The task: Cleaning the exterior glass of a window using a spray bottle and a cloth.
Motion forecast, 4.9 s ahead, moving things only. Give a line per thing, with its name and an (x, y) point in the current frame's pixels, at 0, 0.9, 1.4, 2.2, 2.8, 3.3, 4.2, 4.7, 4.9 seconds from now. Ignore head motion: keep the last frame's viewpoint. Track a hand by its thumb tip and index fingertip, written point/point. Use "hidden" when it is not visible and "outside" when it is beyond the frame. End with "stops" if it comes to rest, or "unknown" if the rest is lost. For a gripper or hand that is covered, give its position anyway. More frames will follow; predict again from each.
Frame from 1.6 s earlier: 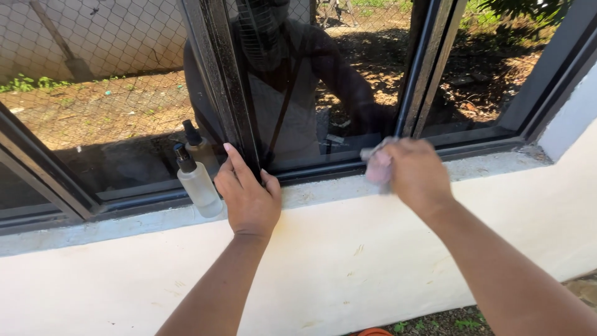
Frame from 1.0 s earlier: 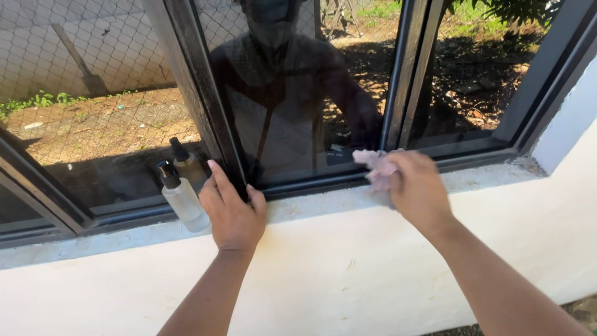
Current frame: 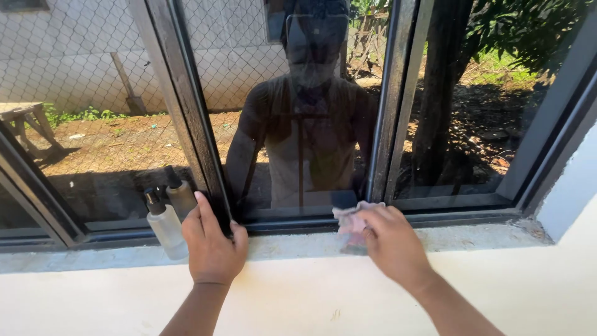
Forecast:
pink and grey cloth: (354, 223) (350, 203) (337, 161) (285, 223) (262, 228) (343, 217) (356, 209) (426, 95) (400, 174)
left hand: (233, 223)/(197, 193) (234, 220)/(196, 190) (233, 222)/(197, 193) (215, 226)/(193, 192) (217, 227)/(192, 193) (215, 224)/(190, 193) (219, 220)/(195, 190) (293, 191)/(292, 158) (370, 155)/(361, 138)
right hand: (366, 229)/(359, 215) (362, 210)/(359, 201) (338, 172)/(336, 154) (295, 227)/(290, 219) (282, 235)/(271, 227) (363, 224)/(352, 212) (376, 224)/(362, 215) (451, 77)/(458, 64) (435, 150)/(412, 140)

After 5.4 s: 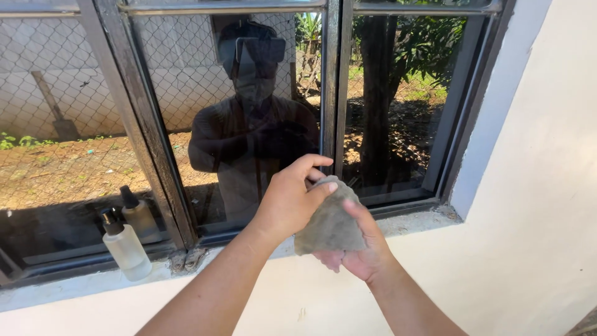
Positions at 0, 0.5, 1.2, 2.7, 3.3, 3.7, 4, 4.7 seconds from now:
pink and grey cloth: (330, 224) (329, 135) (311, 169) (306, 76) (292, 108) (260, 0) (238, 98) (184, 39)
left hand: (334, 188)/(329, 165) (282, 182)/(287, 144) (273, 190)/(250, 125) (268, 201)/(251, 140) (171, 101)/(103, 22) (149, 93)/(85, 45) (131, 93)/(78, 47) (125, 98)/(72, 56)
right hand: (357, 196)/(322, 195) (343, 150)/(340, 130) (324, 189)/(309, 165) (310, 89)/(305, 83) (300, 115)/(299, 118) (259, 21)/(254, 14) (233, 120)/(218, 106) (163, 70)/(150, 27)

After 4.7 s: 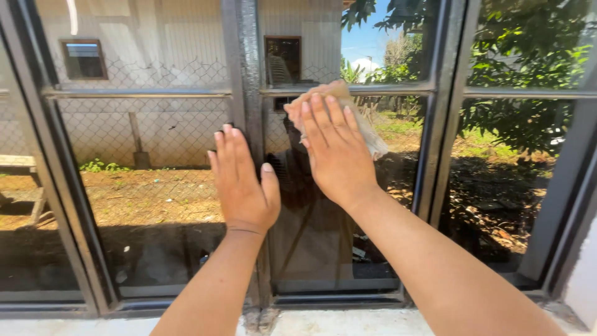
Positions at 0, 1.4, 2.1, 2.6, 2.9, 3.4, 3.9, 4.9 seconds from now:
pink and grey cloth: (334, 114) (279, 118) (299, 220) (366, 146) (346, 220) (388, 226) (399, 171) outside
left hand: (266, 167)/(234, 130) (267, 176)/(235, 139) (268, 177)/(235, 139) (272, 176)/(241, 141) (273, 172)/(241, 138) (266, 170)/(246, 143) (279, 236)/(266, 210) outside/(304, 329)
right hand: (306, 141)/(305, 104) (297, 139)/(285, 101) (290, 255)/(276, 232) (351, 174)/(351, 139) (346, 252)/(331, 223) (378, 260)/(375, 220) (391, 204)/(381, 172) outside

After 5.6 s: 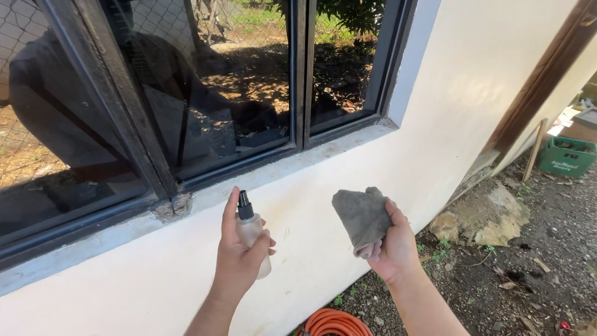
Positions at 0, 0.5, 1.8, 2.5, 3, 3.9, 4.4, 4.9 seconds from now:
pink and grey cloth: (362, 219) (363, 191) (370, 169) (361, 177) (355, 186) (352, 185) (354, 172) (345, 99)
frosted spray bottle with black nozzle: (251, 233) (281, 224) (333, 210) (354, 207) (348, 210) (349, 208) (288, 144) (270, 145)
left hand: (265, 234)/(235, 189) (289, 220)/(264, 187) (332, 202)/(303, 178) (358, 206)/(339, 182) (353, 208)/(331, 181) (351, 206)/(334, 180) (292, 135)/(268, 118) (278, 140)/(248, 123)
right hand: (391, 206)/(368, 194) (394, 175)/(365, 171) (392, 146)/(366, 152) (381, 152)/(349, 165) (372, 157)/(341, 175) (367, 156)/(336, 181) (372, 143)/(343, 161) (359, 74)/(341, 78)

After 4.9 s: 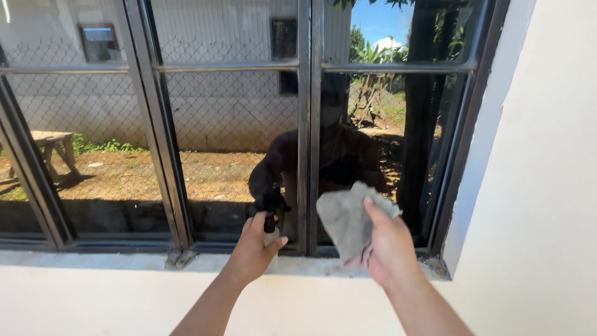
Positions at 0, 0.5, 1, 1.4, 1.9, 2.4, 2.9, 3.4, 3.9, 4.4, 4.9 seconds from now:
pink and grey cloth: (351, 220) (330, 98) (331, 156) (334, 90) (328, 233) (316, 242) (367, 141) (353, 126) (347, 151) (344, 103) (346, 112)
frosted spray bottle with black nozzle: (271, 240) (274, 225) stops
left hand: (283, 237)/(267, 213) (300, 223)/(277, 198) (302, 137)/(305, 126) (303, 130)/(308, 106) (316, 149)/(324, 126) (316, 144)/(324, 123) (316, 145)/(314, 110) (317, 147)/(315, 113) (316, 148)/(313, 114) stops
right hand: (368, 200)/(355, 197) (320, 127)/(317, 99) (325, 185)/(324, 162) (317, 122)/(317, 96) (329, 254)/(323, 240) (316, 257)/(318, 260) (378, 136)/(389, 130) (344, 149)/(341, 129) (343, 171)/(338, 152) (339, 120)/(335, 101) (341, 131)/(338, 105)

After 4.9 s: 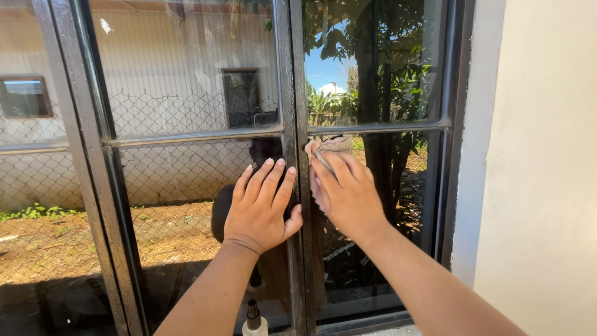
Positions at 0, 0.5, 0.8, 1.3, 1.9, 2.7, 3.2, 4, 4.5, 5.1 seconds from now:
pink and grey cloth: (326, 159) (433, 143) (388, 134) (340, 146) (431, 140) (403, 225) (349, 220) (308, 183) (314, 292) (377, 277)
left hand: (298, 205)/(291, 168) (299, 203)/(294, 167) (298, 202)/(293, 166) (297, 203)/(292, 167) (297, 205)/(292, 169) (296, 200)/(294, 168) (296, 203)/(292, 167) (290, 199)/(290, 172) (291, 198)/(290, 170) (292, 288)/(282, 258)
right hand: (322, 180)/(315, 152) (418, 162)/(424, 141) (376, 162)/(377, 131) (341, 175)/(333, 150) (421, 167)/(423, 145) (408, 216)/(409, 211) (352, 241)/(347, 236) (311, 182)/(317, 164) (317, 295)/(321, 279) (379, 283)/(381, 262)

